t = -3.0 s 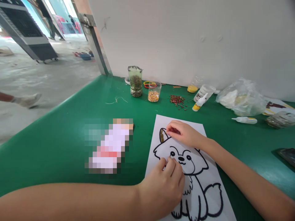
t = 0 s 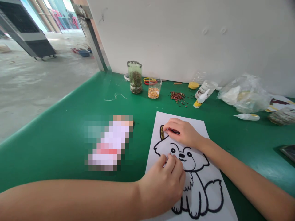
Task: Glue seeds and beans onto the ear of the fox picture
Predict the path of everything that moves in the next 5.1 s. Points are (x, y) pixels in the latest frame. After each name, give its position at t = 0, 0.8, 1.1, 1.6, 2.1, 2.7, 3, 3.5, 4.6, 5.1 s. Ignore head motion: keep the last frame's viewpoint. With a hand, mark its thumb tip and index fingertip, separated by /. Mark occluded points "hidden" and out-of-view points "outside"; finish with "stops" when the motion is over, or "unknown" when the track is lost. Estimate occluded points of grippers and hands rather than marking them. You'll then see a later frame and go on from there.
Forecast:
right hand: (168, 130)/(165, 132) (167, 130)/(160, 130) (169, 130)/(162, 131) (169, 131)/(164, 132) (170, 130)/(165, 132) (169, 130)/(164, 132) (168, 130)/(162, 131) (168, 131)/(164, 132) (168, 130)/(161, 130) (179, 112)/(181, 111)

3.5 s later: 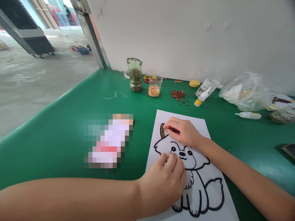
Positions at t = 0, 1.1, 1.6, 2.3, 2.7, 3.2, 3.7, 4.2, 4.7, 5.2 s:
small red bean: hidden hidden hidden (176, 99) (171, 100) (165, 128) stops
right hand: (169, 129)/(165, 130) (168, 128)/(162, 128) (179, 110)/(182, 109) (177, 100)/(178, 101) (173, 102)/(173, 104) (168, 127)/(168, 130) stops

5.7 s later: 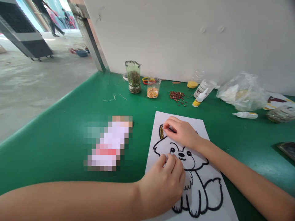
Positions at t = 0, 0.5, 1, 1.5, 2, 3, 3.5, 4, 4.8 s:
small red bean: hidden hidden hidden hidden (177, 100) (163, 125) (165, 128) (165, 127) (166, 125)
right hand: (167, 129)/(167, 131) (166, 129)/(166, 131) (167, 128)/(167, 130) (182, 98)/(179, 97) (180, 100)/(177, 101) (166, 122)/(166, 124) (168, 129)/(167, 129) stops

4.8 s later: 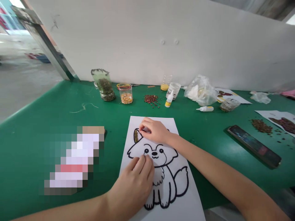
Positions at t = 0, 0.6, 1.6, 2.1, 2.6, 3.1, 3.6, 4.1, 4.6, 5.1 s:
left hand: (150, 176)/(153, 162) (77, 155)/(66, 138) (140, 169)/(144, 155) (142, 172)/(145, 156) stops
right hand: (142, 132)/(141, 132) (142, 133)/(141, 134) (141, 133)/(141, 133) (141, 132)/(140, 133) (141, 132)/(139, 133) (141, 132)/(140, 133) (140, 132)/(139, 133) (141, 132)/(138, 134) (140, 132)/(137, 134) (145, 124)/(143, 124)

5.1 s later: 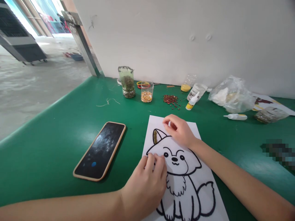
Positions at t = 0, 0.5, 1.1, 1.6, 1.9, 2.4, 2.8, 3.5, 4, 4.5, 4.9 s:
small red bean: hidden hidden hidden (168, 101) (165, 106) (161, 131) (160, 131) (159, 131) stops
right hand: (167, 124)/(165, 125) (173, 101)/(168, 102) (172, 104)/(168, 104) (170, 102)/(168, 103) (168, 108)/(166, 109) (163, 131)/(163, 133) (162, 131)/(162, 133) (162, 131)/(161, 132) (161, 131)/(160, 133) stops

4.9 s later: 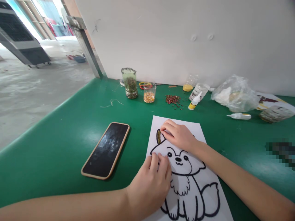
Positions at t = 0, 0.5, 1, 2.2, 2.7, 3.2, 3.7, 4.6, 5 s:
right hand: (164, 131)/(162, 133) (166, 132)/(162, 133) (165, 133)/(160, 134) (164, 135)/(158, 134) stops

